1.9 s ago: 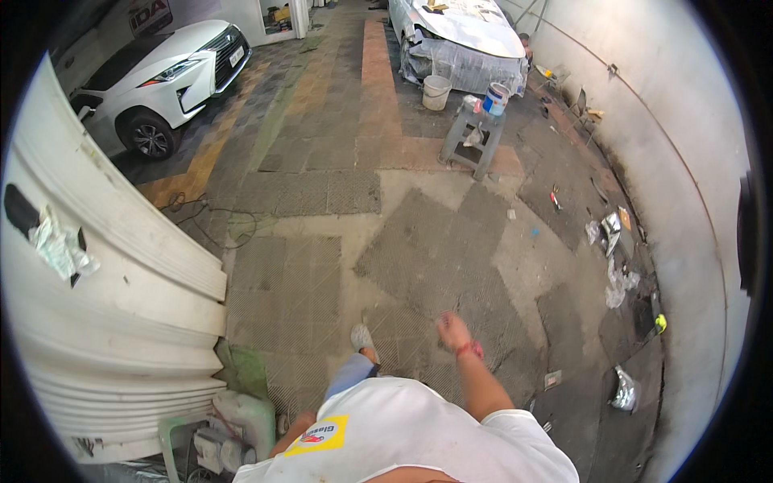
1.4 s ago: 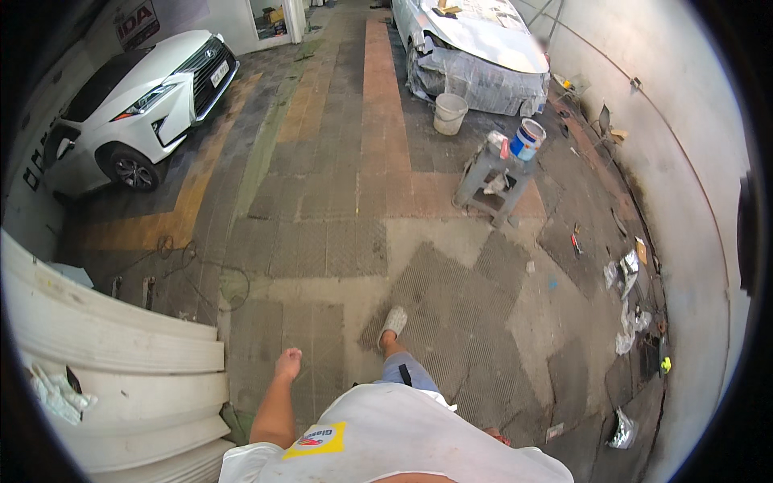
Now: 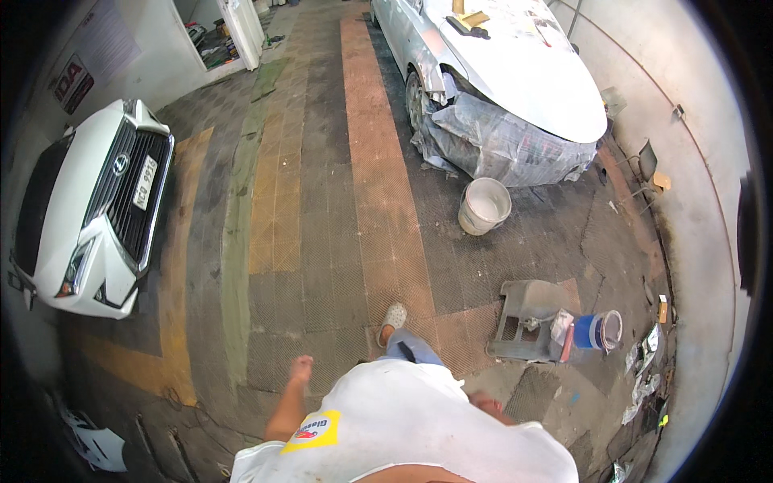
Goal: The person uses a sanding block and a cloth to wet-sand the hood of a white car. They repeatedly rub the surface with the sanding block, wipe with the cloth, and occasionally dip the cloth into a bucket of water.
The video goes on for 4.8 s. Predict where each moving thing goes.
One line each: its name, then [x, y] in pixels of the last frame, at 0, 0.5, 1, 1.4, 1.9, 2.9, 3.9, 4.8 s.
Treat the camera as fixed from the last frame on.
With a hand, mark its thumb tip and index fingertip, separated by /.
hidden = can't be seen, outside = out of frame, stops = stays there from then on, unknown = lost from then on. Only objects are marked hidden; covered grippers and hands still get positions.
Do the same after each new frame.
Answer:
dark blue cloth: [479, 33] [479, 33] [479, 33] [479, 33] [478, 33] [506, 93] hidden [531, 103]
left hand: [302, 361]/[300, 361] [311, 303]/[311, 307] [304, 144]/[301, 151] [355, 107]/[351, 111] [397, 60]/[400, 60] [470, 86]/[486, 87] [477, 90]/[495, 85] [493, 97]/[502, 94]
right hand: [454, 392]/[459, 393] [410, 167]/[416, 162] [440, 233]/[448, 246] [449, 145]/[460, 152] [466, 36]/[479, 37] [496, 98]/[502, 100] [455, 222]/[454, 229] [540, 101]/[543, 108]

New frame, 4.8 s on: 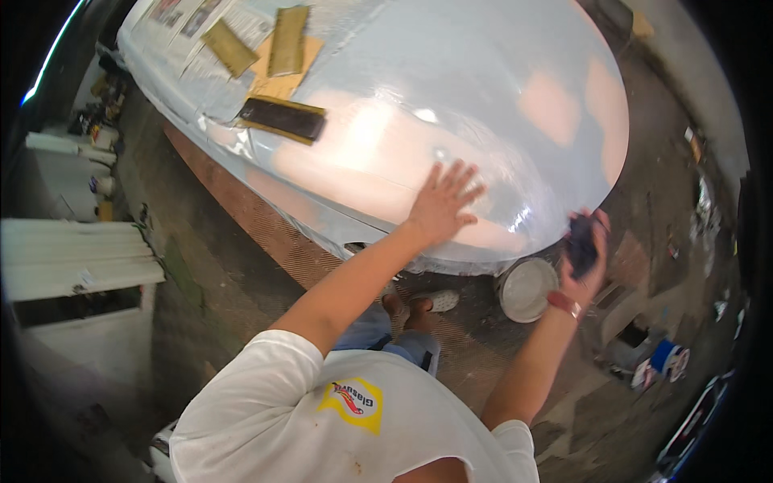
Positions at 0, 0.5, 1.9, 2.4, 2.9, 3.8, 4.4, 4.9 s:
dark blue cloth: [582, 244] [264, 125] [284, 183] [284, 184] [282, 185] [282, 185] [285, 183] [288, 181]
long black sanding block: [281, 118] [281, 118] [425, 185] [422, 171] [438, 177] [424, 152] [403, 165] [357, 156]
left hand: [471, 216]/[479, 184] [236, 112]/[251, 107] [296, 170]/[267, 179] stops
right hand: [600, 230]/[596, 210] [282, 121]/[309, 82] [433, 193]/[404, 166] [435, 177]/[402, 150] [454, 182]/[422, 159] [438, 165]/[410, 135] [418, 173]/[384, 147] [373, 166]/[342, 139]

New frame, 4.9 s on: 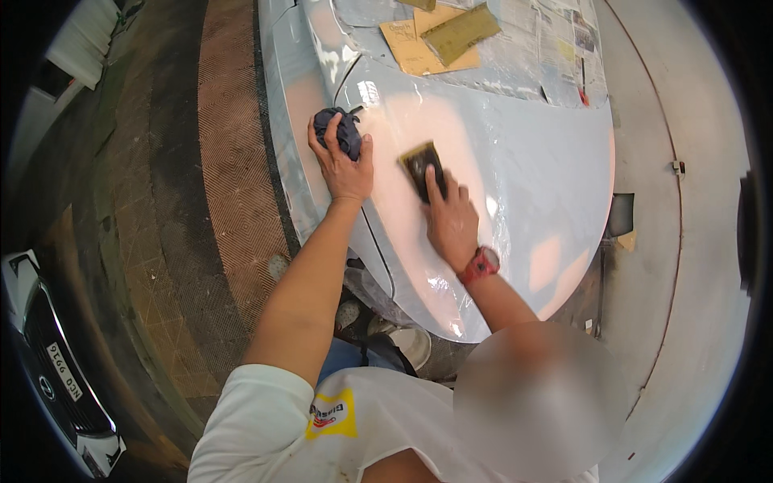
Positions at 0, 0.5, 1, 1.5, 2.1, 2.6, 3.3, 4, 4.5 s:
long black sanding block: [432, 188] [426, 158] [445, 176] [458, 198] [453, 239] [453, 231] [459, 128] [446, 198] [455, 211]
right hand: [425, 200]/[431, 161] [419, 174]/[424, 132] [441, 195]/[441, 154] [453, 214]/[455, 176] [446, 245]/[451, 215] [447, 238]/[453, 202] [449, 149]/[458, 116] [441, 207]/[448, 170] [449, 222]/[456, 186]

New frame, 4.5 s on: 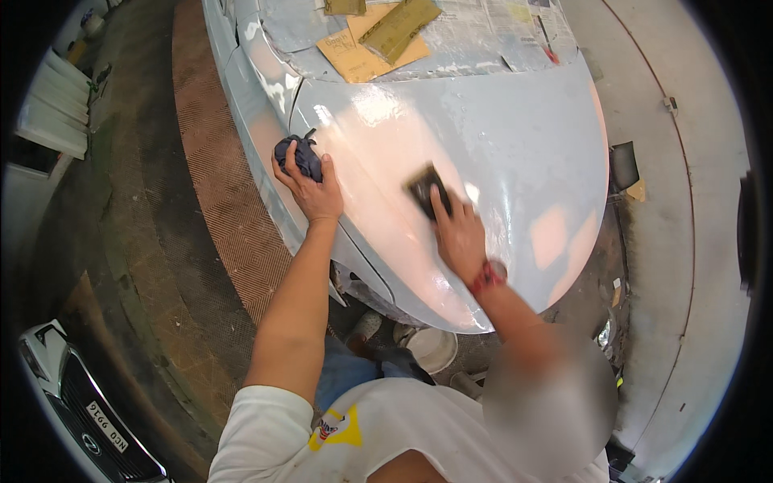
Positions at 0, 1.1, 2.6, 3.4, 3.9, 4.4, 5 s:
long black sanding block: [440, 208] [469, 247] [403, 180] [399, 173] [412, 172] [417, 172] [448, 231]
right hand: [437, 219]/[435, 183] [468, 252]/[464, 219] [397, 194]/[393, 150] [394, 187]/[389, 146] [407, 185]/[402, 144] [413, 187]/[409, 147] [444, 240]/[440, 202]

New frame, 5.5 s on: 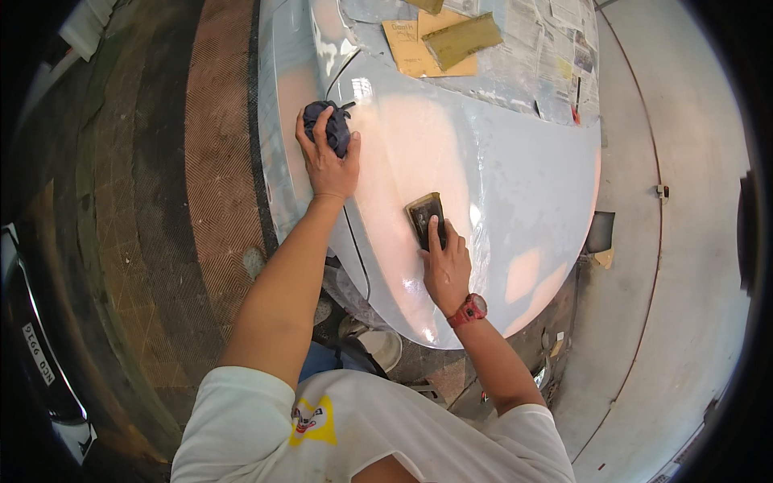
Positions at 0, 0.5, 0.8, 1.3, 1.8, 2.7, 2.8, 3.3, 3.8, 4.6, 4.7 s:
dark blue cloth: [327, 127] [320, 125] [328, 129] [421, 202] [459, 231] [429, 306] stops
long black sanding block: [434, 237] [417, 187] [434, 127] [442, 152] [418, 153] [452, 169] [435, 148] [436, 149] [433, 144] [462, 169] [450, 163]
left hand: [355, 136]/[327, 108] [349, 135]/[321, 108] [353, 137]/[327, 109] [395, 209]/[419, 171] [399, 157]/[436, 163] [436, 190]/[460, 205] [418, 168]/[441, 184] [423, 170]/[447, 185] [417, 163]/[442, 180] [444, 189]/[465, 203] [438, 186]/[459, 200]
right hand: [427, 245]/[435, 207] [410, 196]/[419, 156] [419, 132]/[428, 96] [433, 214]/[457, 198] [466, 214]/[468, 227] [440, 294]/[436, 315] stops

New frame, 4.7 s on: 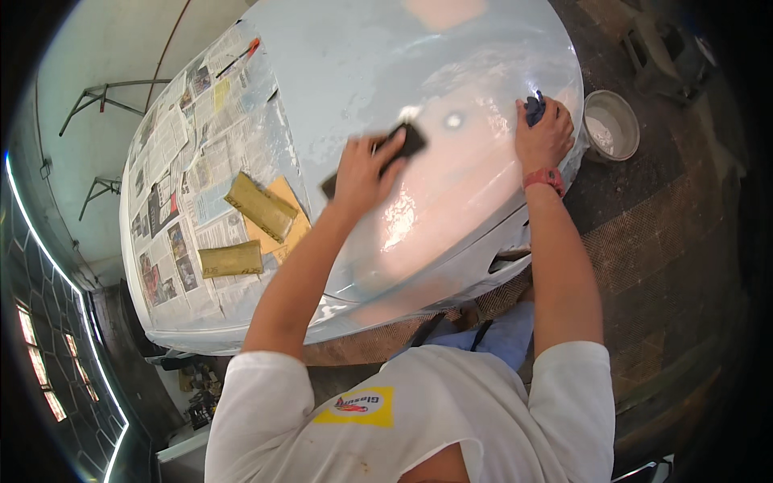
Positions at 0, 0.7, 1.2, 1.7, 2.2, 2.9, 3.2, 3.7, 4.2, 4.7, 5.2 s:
dark blue cloth: [534, 110] [535, 108] [536, 109] [535, 111] [445, 88] [553, 100] stops
long black sanding block: [373, 161] [341, 224] [371, 196] [406, 162] [406, 175] [434, 94] [389, 181] [406, 161] [416, 155] [417, 161] [462, 121]
left hand: [400, 163]/[402, 136] [361, 234]/[365, 207] [396, 206]/[399, 180] [434, 171]/[440, 142] [432, 177]/[440, 152] [465, 98]/[467, 71] [414, 187]/[422, 156] [432, 173]/[437, 141] [443, 160]/[453, 131] [445, 170]/[452, 138] [493, 129]/[497, 101]
right hand: [519, 104]/[543, 98] [520, 103]/[546, 98] [520, 104]/[546, 99] [517, 103]/[545, 94] [427, 74]/[436, 86] [535, 96]/[562, 91] unknown

